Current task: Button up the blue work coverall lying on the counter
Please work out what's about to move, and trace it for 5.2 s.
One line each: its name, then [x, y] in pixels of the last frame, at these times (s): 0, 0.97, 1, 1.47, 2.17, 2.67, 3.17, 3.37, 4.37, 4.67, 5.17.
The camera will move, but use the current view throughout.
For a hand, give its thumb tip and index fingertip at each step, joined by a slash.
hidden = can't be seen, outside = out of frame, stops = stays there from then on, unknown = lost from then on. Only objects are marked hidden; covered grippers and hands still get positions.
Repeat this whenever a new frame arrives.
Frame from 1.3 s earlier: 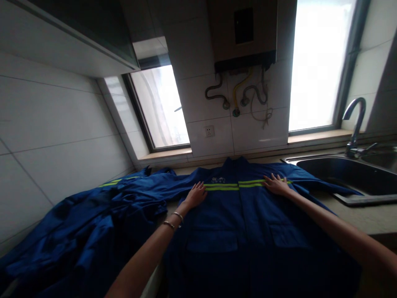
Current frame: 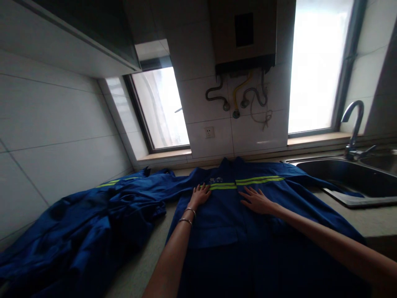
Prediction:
blue work coverall with yellow reflective stripes and chest logo: [246, 215] [246, 217] [246, 217] [247, 218] [250, 221] [250, 224] [250, 224] [250, 224] [249, 216] [249, 215] [248, 213]
left hand: [211, 192]/[210, 185] [211, 192]/[210, 186] [211, 192]/[210, 186] [210, 192]/[210, 186] [250, 211]/[250, 201] [256, 211]/[251, 198] [259, 213]/[252, 196] [262, 212]/[252, 195] [258, 207]/[253, 198] [233, 187]/[236, 186] [234, 185]/[234, 187]
right hand: [242, 200]/[240, 190] [241, 216]/[238, 206] [242, 215]/[238, 205] [252, 212]/[248, 207] [254, 214]/[251, 218] [266, 243]/[258, 244] [284, 267]/[285, 274] [286, 273]/[283, 278] [247, 182]/[244, 182] [248, 182]/[245, 178] [237, 184]/[242, 184]

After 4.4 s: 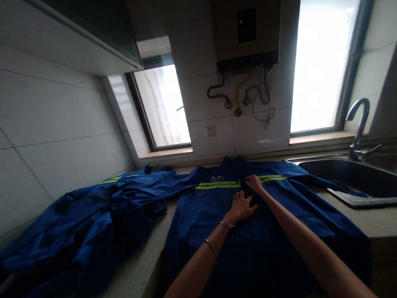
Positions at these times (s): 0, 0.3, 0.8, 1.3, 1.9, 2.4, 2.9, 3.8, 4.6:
left hand: [259, 206]/[254, 197] [234, 186]/[237, 185] [235, 184]/[235, 185] [236, 182]/[236, 185] [237, 181]/[238, 183] [237, 180]/[240, 180] [236, 180]/[238, 179] [238, 182]/[236, 177] [238, 182]/[234, 175]
right hand: [248, 181]/[245, 180] [249, 181]/[246, 177] [238, 183]/[243, 183] [245, 179]/[243, 175] [243, 181]/[239, 175] [242, 179]/[238, 177] [240, 179]/[237, 178] [243, 180]/[238, 176] [245, 180]/[242, 175]

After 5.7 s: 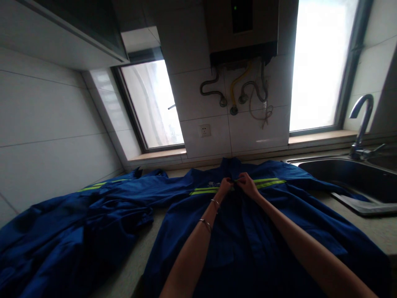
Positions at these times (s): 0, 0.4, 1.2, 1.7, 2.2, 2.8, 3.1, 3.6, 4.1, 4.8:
right hand: [239, 183]/[238, 177] [242, 180]/[239, 179] [243, 185]/[241, 183] [238, 201]/[245, 203] [246, 201]/[241, 199] stops

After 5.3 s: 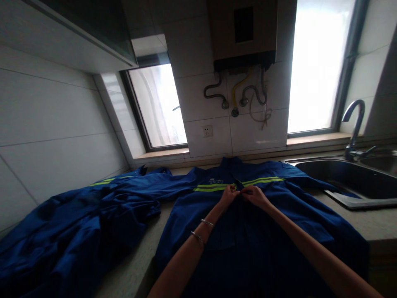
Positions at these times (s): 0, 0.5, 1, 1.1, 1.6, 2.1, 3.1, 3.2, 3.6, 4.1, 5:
blue work coverall with yellow reflective stripes and chest logo: [246, 215] [246, 218] [249, 226] [250, 226] [251, 228] [250, 227] [248, 224] [248, 223] [248, 224] [248, 224] [252, 232]
left hand: [240, 193]/[236, 189] [238, 196]/[238, 193] [241, 200]/[242, 201] [247, 210]/[247, 211] [248, 232]/[249, 234] [247, 224]/[252, 220] [248, 221]/[240, 212] [248, 221]/[240, 212] [248, 222]/[240, 212] [248, 222]/[239, 213] [242, 221]/[242, 217]
right hand: [244, 195]/[241, 193] [244, 196]/[244, 197] [257, 228]/[251, 222] [259, 227]/[251, 224] [260, 226]/[251, 218] [254, 225]/[248, 218] [251, 223]/[244, 217] [252, 222]/[245, 216] [253, 223]/[246, 219] [253, 227]/[248, 220] [280, 283]/[271, 274]

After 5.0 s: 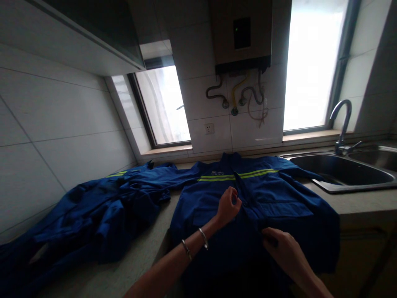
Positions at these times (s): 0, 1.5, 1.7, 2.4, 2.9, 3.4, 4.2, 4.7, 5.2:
left hand: [238, 198]/[239, 195] [251, 223]/[252, 222] [252, 223]/[251, 220] [250, 225]/[252, 226] [247, 221]/[251, 222] [248, 217]/[251, 218] [245, 209]/[246, 208] [247, 211]/[246, 212] [244, 207]/[245, 210]
right hand: [266, 239]/[260, 235] [258, 219]/[253, 212] [261, 215]/[254, 213] [256, 224]/[248, 218] [253, 224]/[245, 215] [252, 220]/[245, 211] [250, 211]/[249, 211] [250, 218]/[247, 216] [249, 215]/[248, 213]

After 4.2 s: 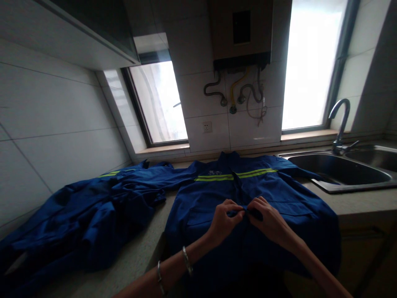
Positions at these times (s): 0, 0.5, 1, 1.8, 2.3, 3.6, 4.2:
left hand: [244, 213]/[246, 211] [246, 214]/[246, 215] [243, 210]/[244, 212] [244, 213]/[244, 218] [247, 212]/[245, 215] [256, 264]/[249, 241] [233, 217]/[242, 207]

